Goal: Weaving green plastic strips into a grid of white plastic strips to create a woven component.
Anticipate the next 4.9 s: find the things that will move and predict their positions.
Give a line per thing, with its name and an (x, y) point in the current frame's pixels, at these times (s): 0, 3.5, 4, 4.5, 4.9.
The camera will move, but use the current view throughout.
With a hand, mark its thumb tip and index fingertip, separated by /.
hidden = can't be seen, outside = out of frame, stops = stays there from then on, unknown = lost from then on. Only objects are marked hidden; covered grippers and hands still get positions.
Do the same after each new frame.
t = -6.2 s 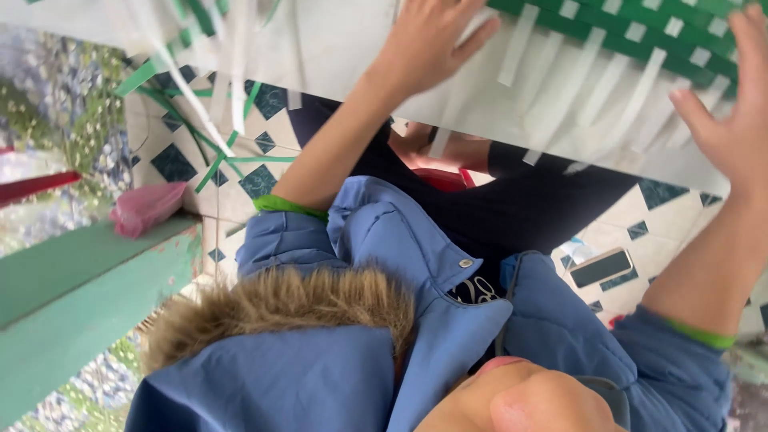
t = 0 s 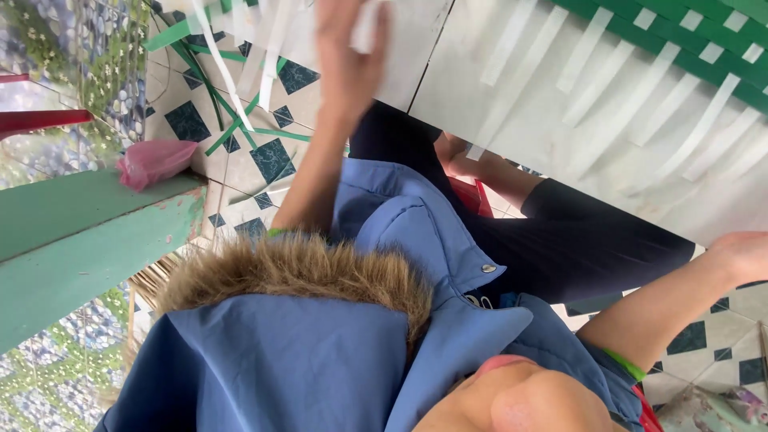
green plastic strip: hidden (678, 48) (714, 52) outside (665, 69)

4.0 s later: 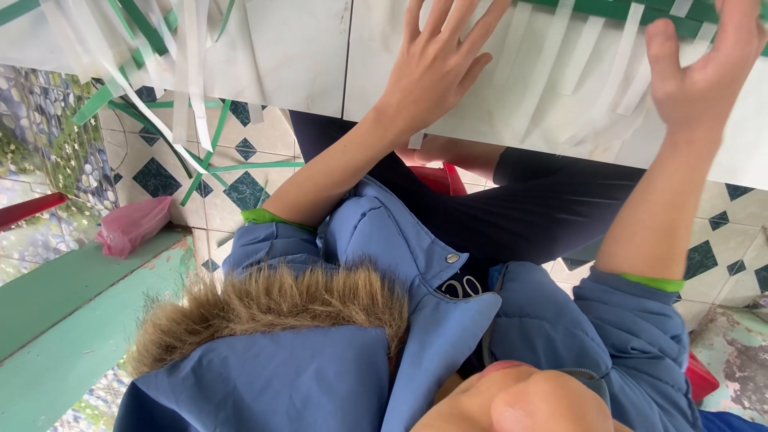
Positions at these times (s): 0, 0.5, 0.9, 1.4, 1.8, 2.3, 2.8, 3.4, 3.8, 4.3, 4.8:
green plastic strip: (594, 7) (689, 27) (558, 33) hidden hidden hidden hidden (635, 41) (536, 21) (521, 17) (520, 14)
left hand: (487, 44)/outside (522, 78)/outside (522, 107)/(500, 23) (518, 94)/(495, 16) (507, 82)/(487, 20) (501, 78)/(484, 23) (500, 77)/(483, 22) (494, 77)/(475, 20) (485, 62)/(475, 14) (476, 52)/(472, 11) (476, 53)/(472, 11)
right hand: (662, 15)/outside (546, 37)/outside (531, 75)/(585, 24) (514, 77)/(573, 21) (512, 77)/(561, 28) (514, 75)/(556, 29) (516, 73)/(557, 27) (514, 80)/(561, 21) (538, 70)/(563, 22) (574, 51)/(580, 23) (580, 35)/(584, 22)

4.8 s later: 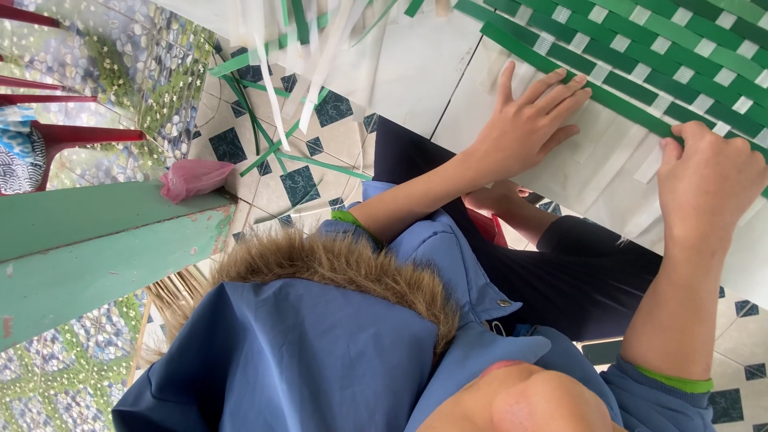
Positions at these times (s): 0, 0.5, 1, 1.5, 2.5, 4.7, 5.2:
right hand: (673, 141)/(681, 131) (673, 142)/(684, 124) (674, 139)/(680, 123) (673, 137)/(681, 124) (661, 133)/(681, 123) stops

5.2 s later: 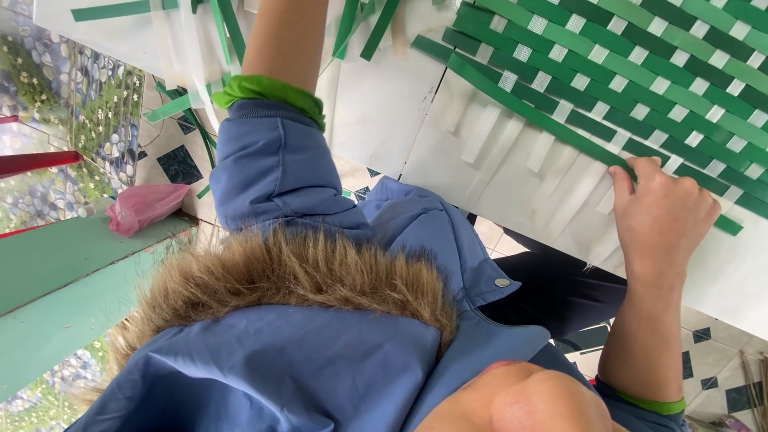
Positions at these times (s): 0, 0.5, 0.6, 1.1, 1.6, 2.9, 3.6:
green plastic strip: (586, 145) (595, 160) (596, 165) (606, 170) (599, 162) (524, 152) (524, 152)
green plastic strip: hidden hidden (347, 46) (263, 76) (403, 122) (600, 193) (609, 166)
right hand: (619, 170)/(635, 168) (622, 173)/(637, 175) (623, 174)/(638, 177) (624, 174)/(641, 188) (624, 171)/(639, 197) (745, 246)/(748, 240) outside/(759, 233)

